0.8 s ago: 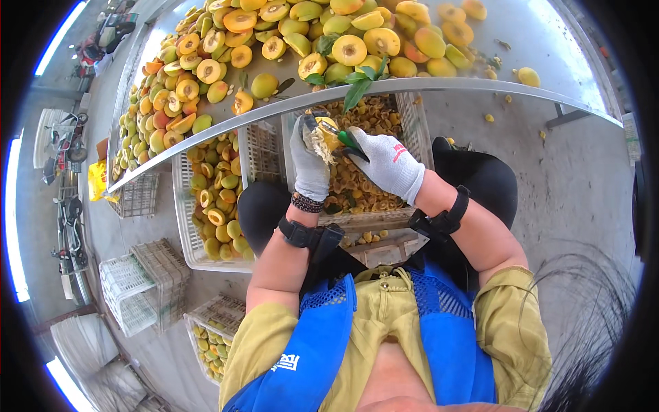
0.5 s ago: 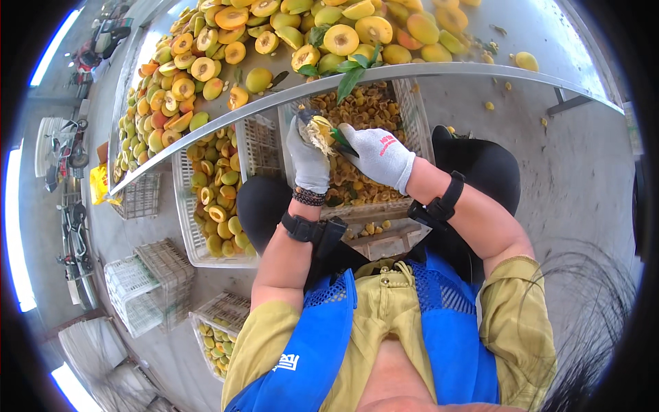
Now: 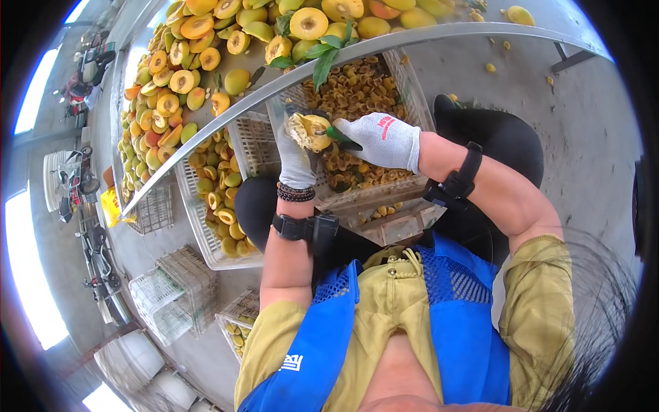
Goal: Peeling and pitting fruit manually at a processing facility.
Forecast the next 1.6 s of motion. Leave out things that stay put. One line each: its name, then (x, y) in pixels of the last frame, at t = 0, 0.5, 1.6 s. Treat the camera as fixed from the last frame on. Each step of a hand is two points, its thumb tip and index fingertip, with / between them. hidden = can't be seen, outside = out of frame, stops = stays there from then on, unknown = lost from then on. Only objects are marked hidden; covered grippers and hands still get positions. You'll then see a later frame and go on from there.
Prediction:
yellow peach half: (313, 132) (322, 134) (324, 121)
left hand: (286, 118)/(308, 116) (297, 114)/(315, 112) (313, 116)/(319, 111)
right hand: (356, 153)/(345, 131) (355, 157)/(354, 143) (346, 152)/(350, 136)

